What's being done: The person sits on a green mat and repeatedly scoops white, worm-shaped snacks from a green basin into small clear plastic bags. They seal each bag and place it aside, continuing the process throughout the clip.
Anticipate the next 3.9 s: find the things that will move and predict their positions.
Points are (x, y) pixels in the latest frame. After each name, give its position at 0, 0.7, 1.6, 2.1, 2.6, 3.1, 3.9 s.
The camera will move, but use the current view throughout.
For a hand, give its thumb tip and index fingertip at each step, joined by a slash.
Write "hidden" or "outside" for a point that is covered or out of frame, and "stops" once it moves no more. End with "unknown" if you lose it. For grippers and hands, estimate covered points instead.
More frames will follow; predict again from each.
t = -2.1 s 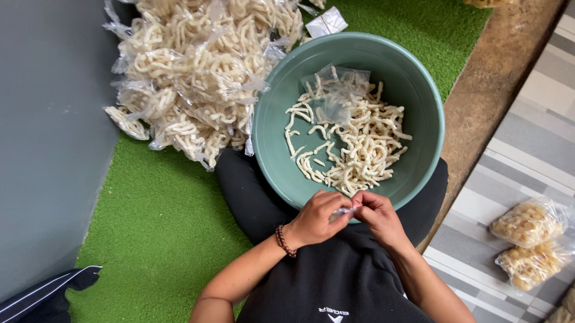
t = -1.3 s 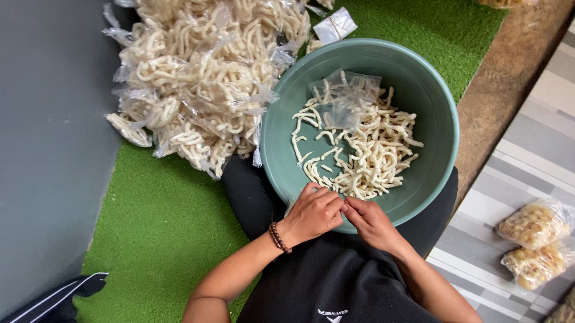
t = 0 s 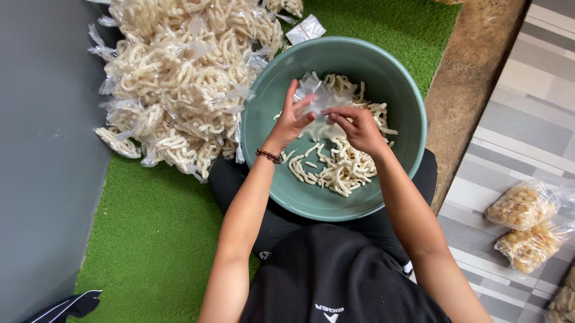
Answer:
small clear plastic bag: (319, 115) (324, 121) (317, 150) (334, 172) (330, 199) (310, 179) (321, 184)
left hand: (315, 112)/(299, 80) (310, 132)/(312, 124) (292, 141)/(296, 136) (337, 197)/(332, 194) (316, 197)/(309, 196) (301, 191)/(305, 181) (318, 186)/(319, 181)
right hand: (332, 116)/(326, 113) (331, 131)/(333, 123) (341, 152)/(335, 153) (329, 198)/(338, 199) (334, 207)/(349, 198) (356, 189)/(355, 180) (358, 163)/(365, 155)

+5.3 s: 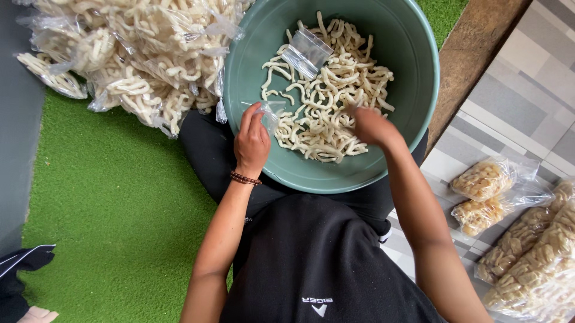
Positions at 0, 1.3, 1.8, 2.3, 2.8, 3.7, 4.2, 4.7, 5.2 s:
small clear plastic bag: (269, 114) (306, 120) (310, 123) (325, 131) (328, 140) (283, 132) (308, 123) (324, 135) (333, 139)
handful of white snacks: (352, 112) (359, 114) (357, 122) (338, 137) hidden hidden hidden hidden hidden
handful of white snacks: hidden hidden hidden hidden hidden (340, 87) (358, 102) (329, 136) (335, 139)
left hand: (259, 122)/(261, 112) (299, 131)/(299, 117) (305, 131)/(304, 115) (321, 147)/(331, 127) (320, 149)/(326, 128) (287, 145)/(285, 127) (309, 135)/(306, 114) (320, 144)/(321, 116) (315, 149)/(327, 126)
right hand: (346, 130)/(344, 111) (351, 136)/(372, 104) (352, 133)/(350, 123) (330, 149)/(338, 137) (324, 143)/(332, 138) (336, 96)/(342, 73) (352, 109)/(364, 82) (324, 146)/(332, 125) (325, 144)/(342, 125)

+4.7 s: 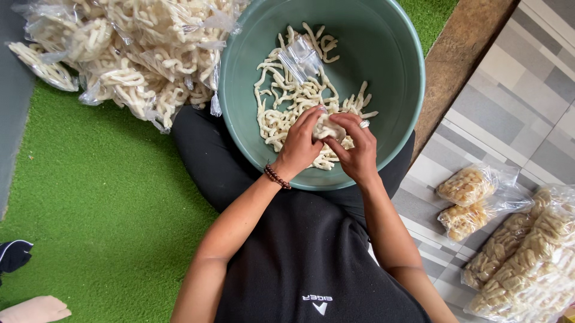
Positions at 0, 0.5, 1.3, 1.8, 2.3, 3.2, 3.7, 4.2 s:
small clear plastic bag: (325, 127) (333, 132) (329, 133) (326, 132) (325, 138) (319, 142) (316, 152) (320, 138)
left hand: (320, 138)/(322, 110) (315, 142)/(327, 120) (315, 145)/(324, 119) (309, 139)/(314, 120) (308, 142)/(317, 121) (304, 148)/(313, 121) (305, 150)/(316, 133) (304, 153)/(306, 152)
right hand: (326, 139)/(334, 117) (326, 137)/(342, 118) (324, 140)/(333, 122) (318, 137)/(335, 119) (314, 140)/(326, 122) (308, 145)/(319, 129) (310, 137)/(318, 132) (333, 127)/(339, 127)

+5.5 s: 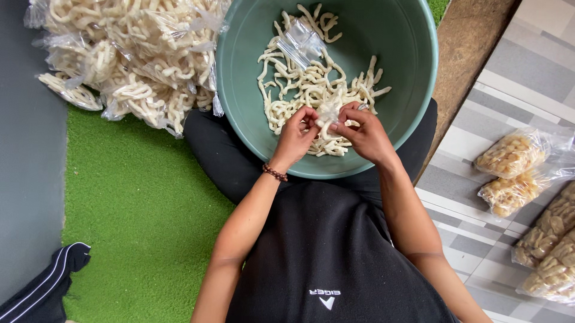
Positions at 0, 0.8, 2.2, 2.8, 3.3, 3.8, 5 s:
small clear plastic bag: (329, 117) (323, 115) (325, 121) (291, 115) (257, 114) (242, 118) (311, 139)
handful of white snacks: hidden hidden hidden (349, 42) (361, 66) (359, 68) hidden
left hand: (321, 127)/(318, 119) (320, 129)/(314, 123) (309, 130)/(307, 131) (268, 120)/(272, 108) (225, 119)/(232, 112) (200, 129)/(202, 129) (308, 148)/(311, 121)
right hand: (329, 127)/(337, 129) (323, 133)/(329, 131) (340, 128)/(343, 120) (357, 54)/(354, 40) (361, 64)/(365, 53) (365, 64)/(366, 58) (305, 139)/(317, 126)

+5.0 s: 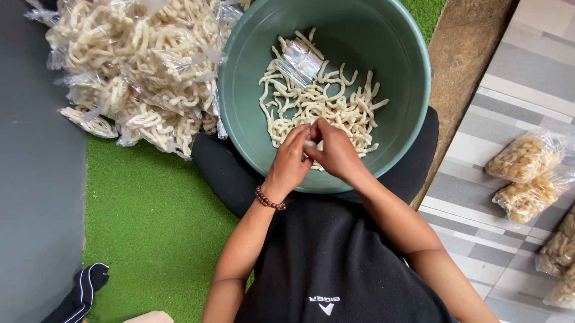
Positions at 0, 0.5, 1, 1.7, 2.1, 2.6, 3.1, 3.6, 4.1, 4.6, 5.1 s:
small clear plastic bag: (312, 145) (313, 146) (316, 144) (316, 146) (316, 148) (318, 149) (318, 146) (325, 148) (314, 159) (304, 167) (326, 169)
left hand: (309, 155)/(310, 128) (313, 158)/(313, 130) (322, 160)/(317, 127) (321, 162)/(316, 128) (321, 161)/(316, 128) (322, 165)/(316, 132) (311, 150)/(309, 136) (318, 148)/(325, 141) (295, 129)/(308, 144) (303, 126)/(312, 145) (332, 143)/(326, 164)
right hand: (306, 146)/(316, 133) (308, 142)/(322, 131) (318, 136)/(330, 127) (319, 137)/(324, 131) (313, 137)/(320, 132) (318, 136)/(323, 135) (328, 148)/(331, 143) (334, 144)/(338, 132) (340, 120)/(336, 114) (328, 151)/(324, 129) (353, 110)/(348, 115)

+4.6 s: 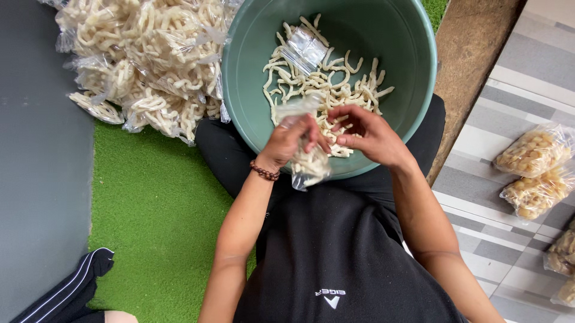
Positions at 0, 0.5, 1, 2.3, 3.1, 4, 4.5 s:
small clear plastic bag: (307, 157) (330, 160) (337, 171) (331, 152) (344, 162) (352, 150) (343, 151)
left hand: (307, 116)/(316, 135) (336, 133)/(331, 155) (342, 137)/(342, 156) (331, 149)/(325, 160) (353, 162)/(347, 167) (346, 185)/(365, 195) (347, 181)/(330, 178)
right hand: (333, 141)/(329, 118) (358, 99)/(353, 105) (377, 92)/(374, 114) (384, 133)/(386, 127) (430, 99)/(414, 124) (342, 179)/(348, 196) (338, 165)/(337, 176)

